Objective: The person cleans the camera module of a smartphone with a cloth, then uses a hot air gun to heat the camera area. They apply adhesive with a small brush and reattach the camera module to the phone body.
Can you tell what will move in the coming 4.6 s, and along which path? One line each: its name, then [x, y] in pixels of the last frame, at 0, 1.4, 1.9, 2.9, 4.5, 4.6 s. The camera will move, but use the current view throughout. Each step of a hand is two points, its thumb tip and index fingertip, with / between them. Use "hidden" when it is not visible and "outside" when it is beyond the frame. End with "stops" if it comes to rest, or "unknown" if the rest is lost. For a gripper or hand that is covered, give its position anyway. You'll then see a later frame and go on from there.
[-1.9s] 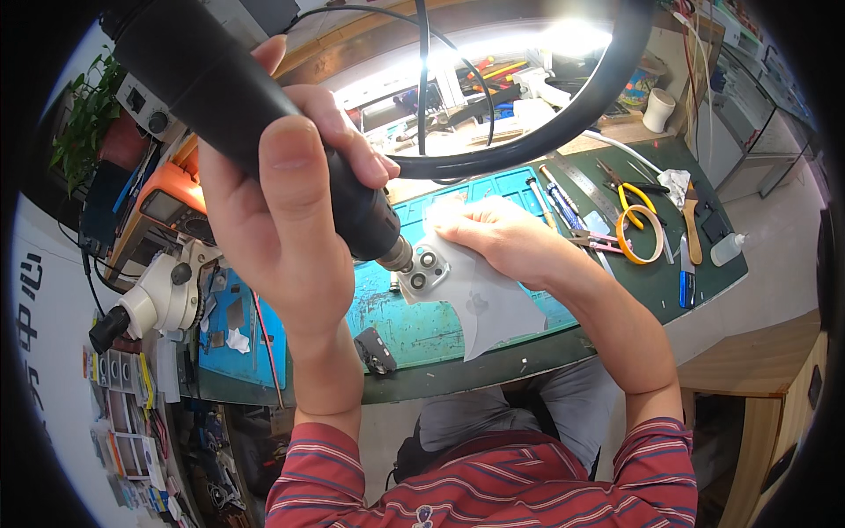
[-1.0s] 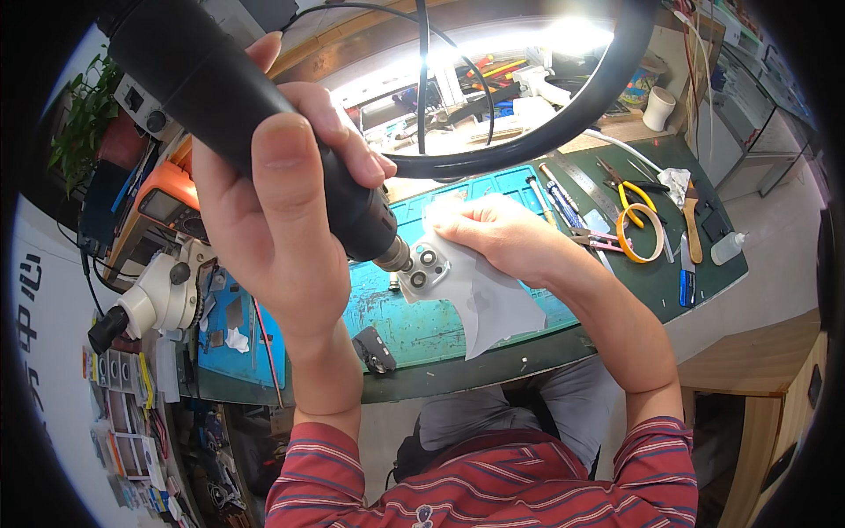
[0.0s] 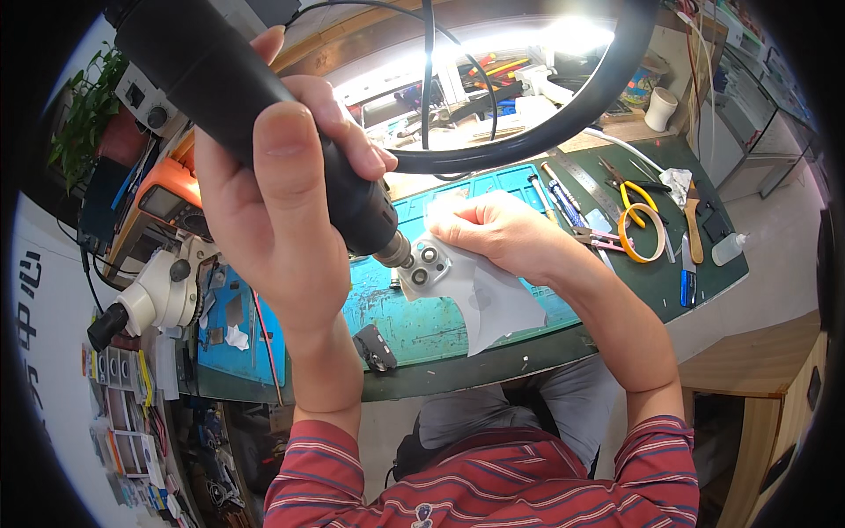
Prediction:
left hand: [248, 136]/[271, 40] [248, 132]/[274, 38] [223, 133]/[253, 46] [272, 137]/[274, 43] [253, 129]/[277, 25] [262, 127]/[282, 27]
right hand: [432, 226]/[457, 256] [433, 227]/[463, 252] [436, 233]/[466, 258] [451, 218]/[445, 239] [457, 174]/[469, 234] [458, 174]/[469, 231]

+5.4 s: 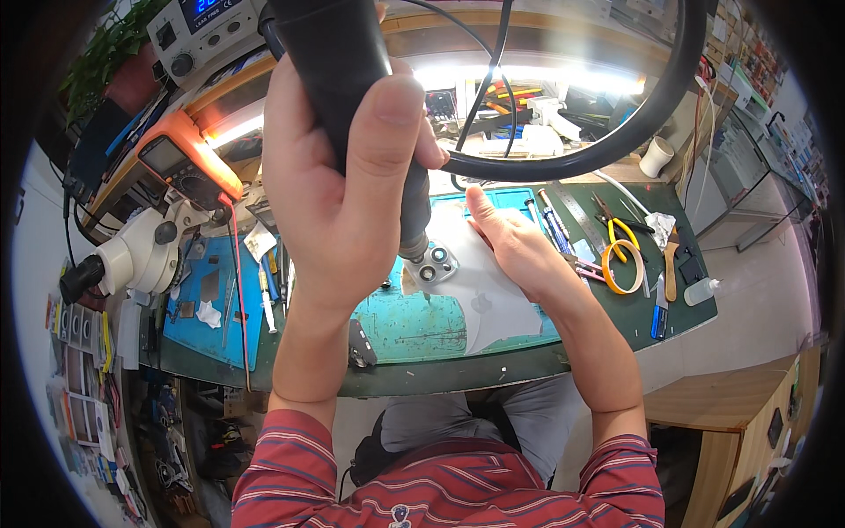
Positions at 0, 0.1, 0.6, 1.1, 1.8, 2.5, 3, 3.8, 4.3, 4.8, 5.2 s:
black hot air gun: [349, 92] [349, 93] [354, 92] [352, 92] [351, 91] [346, 89] [331, 91] [353, 87] [342, 83] [352, 88] [345, 87]
right hand: [468, 185]/[467, 251] [469, 185]/[469, 251] [470, 186]/[470, 256] [456, 197]/[456, 256] [438, 237]/[440, 260] [434, 235]/[447, 263] [442, 231]/[444, 256] [452, 225]/[438, 244] [454, 223]/[439, 243] stops

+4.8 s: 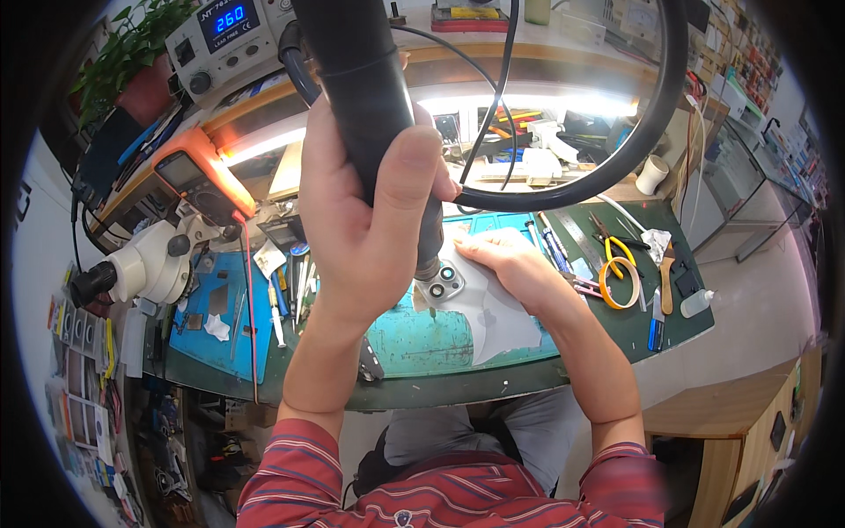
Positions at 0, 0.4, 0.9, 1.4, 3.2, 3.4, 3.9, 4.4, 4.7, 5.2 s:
black hot air gun: [375, 125] [369, 124] [377, 127] hidden hidden hidden [376, 124] [354, 121] [361, 120] [278, 123]
right hand: [462, 244]/[446, 258] [461, 244]/[445, 257] [458, 244]/[445, 254] [459, 245]/[444, 254] [449, 246]/[442, 265] [449, 245]/[441, 267] [449, 243]/[443, 265] [442, 255]/[459, 282] [437, 260]/[461, 283] [455, 250]/[452, 273]

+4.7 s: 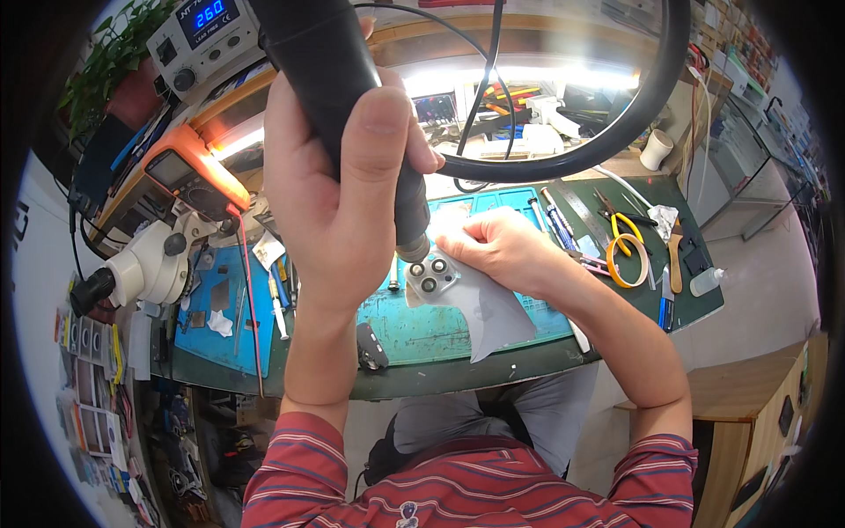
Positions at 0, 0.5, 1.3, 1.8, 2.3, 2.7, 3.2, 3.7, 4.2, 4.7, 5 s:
black hot air gun: [339, 96] [253, 108] outside outside hidden hidden hidden hidden hidden hidden hidden
broken gray phone back cover with camera lenses: [475, 296] [492, 285] [486, 281] [490, 281] [482, 280] [481, 288] [473, 290] [475, 292] [510, 287] [603, 315] [627, 368]
stained white cloth: [413, 296] [428, 282] [433, 276] [434, 276] [422, 277] [420, 283] [413, 286] [412, 285] [446, 282] [500, 288] [523, 197]
left hand: [381, 106]/[369, 32] [283, 112]/[277, 51] unknown
right hand: [437, 242]/[464, 265] [456, 231]/[454, 255] [457, 225]/[459, 253] [451, 227]/[456, 258] [456, 226]/[458, 255] [459, 227]/[458, 258] [449, 231]/[455, 264] [451, 231]/[458, 263] [485, 231]/[483, 263] [601, 254]/[577, 270] [638, 308]/[617, 327]

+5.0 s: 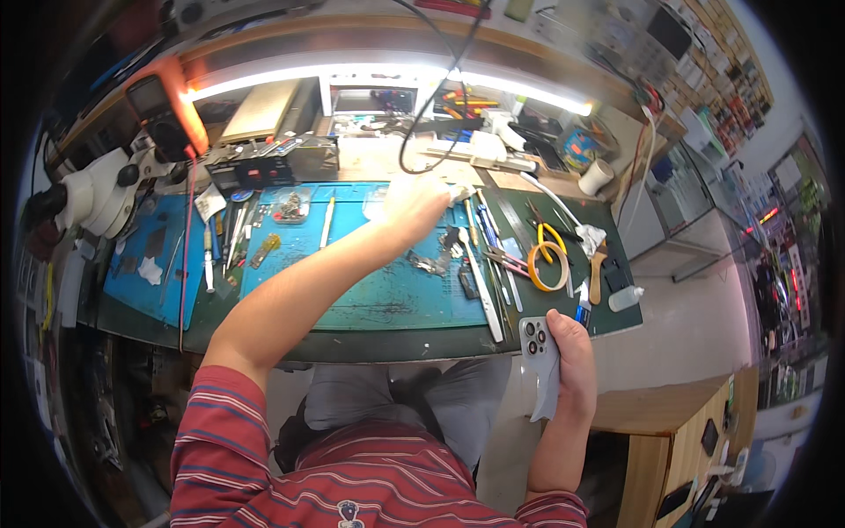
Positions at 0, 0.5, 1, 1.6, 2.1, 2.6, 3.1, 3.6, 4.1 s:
broken gray phone back cover with camera lenses: [540, 363] [469, 342] [404, 349] [410, 322] [374, 338] [369, 324] [373, 327] [377, 351] [372, 353]
stained white cloth: [459, 194] [441, 203] stops
flat black phone part: [285, 308] [285, 308] [294, 310] [272, 285] stops
left hand: [434, 205]/[435, 200] [289, 280]/[287, 253] [306, 334]/[286, 277] [258, 305]/[249, 285] [247, 302]/[246, 286] unknown
right hand: [555, 308]/[532, 323] [486, 330]/[476, 318] [417, 335]/[409, 327] [417, 311]/[429, 276] [369, 319]/[367, 306] [381, 351]/[368, 299] [399, 341]/[378, 305] [393, 374]/[381, 374] [378, 385]/[376, 351]

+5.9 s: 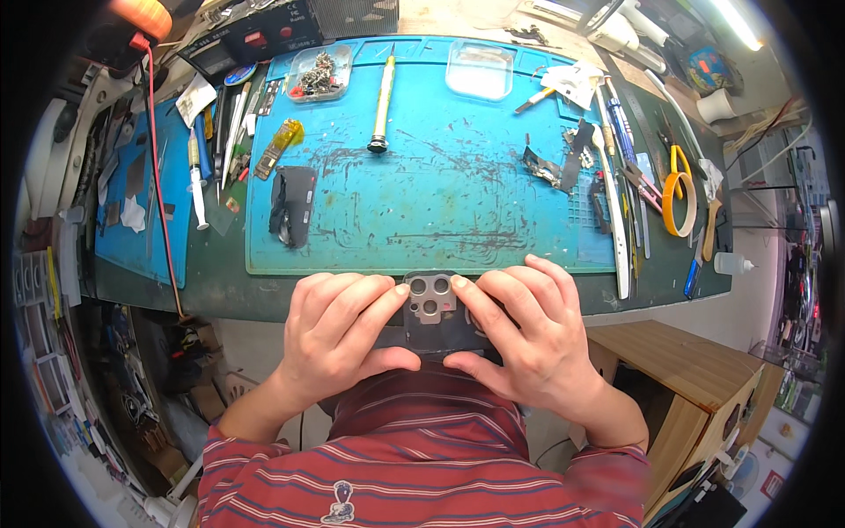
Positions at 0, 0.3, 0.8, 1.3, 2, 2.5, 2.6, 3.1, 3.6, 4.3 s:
broken gray phone back cover with camera lenses: [449, 317] [449, 316] [449, 315] [458, 314] [470, 313] stops
left hand: [420, 361]/[399, 292] [421, 352]/[401, 288] [423, 351]/[404, 281] [420, 363]/[395, 282] [378, 326]/[352, 272] [312, 289]/[328, 271] [234, 230]/[242, 194] unknown
right hand: [459, 357]/[466, 287] [463, 356]/[467, 284] [462, 354]/[467, 281] [474, 349]/[495, 274] [572, 89]/[560, 81] [618, 80]/[610, 56] [633, 72]/[627, 49] [659, 91]/[655, 70] [644, 86]/[641, 64] [556, 84]/[542, 68]

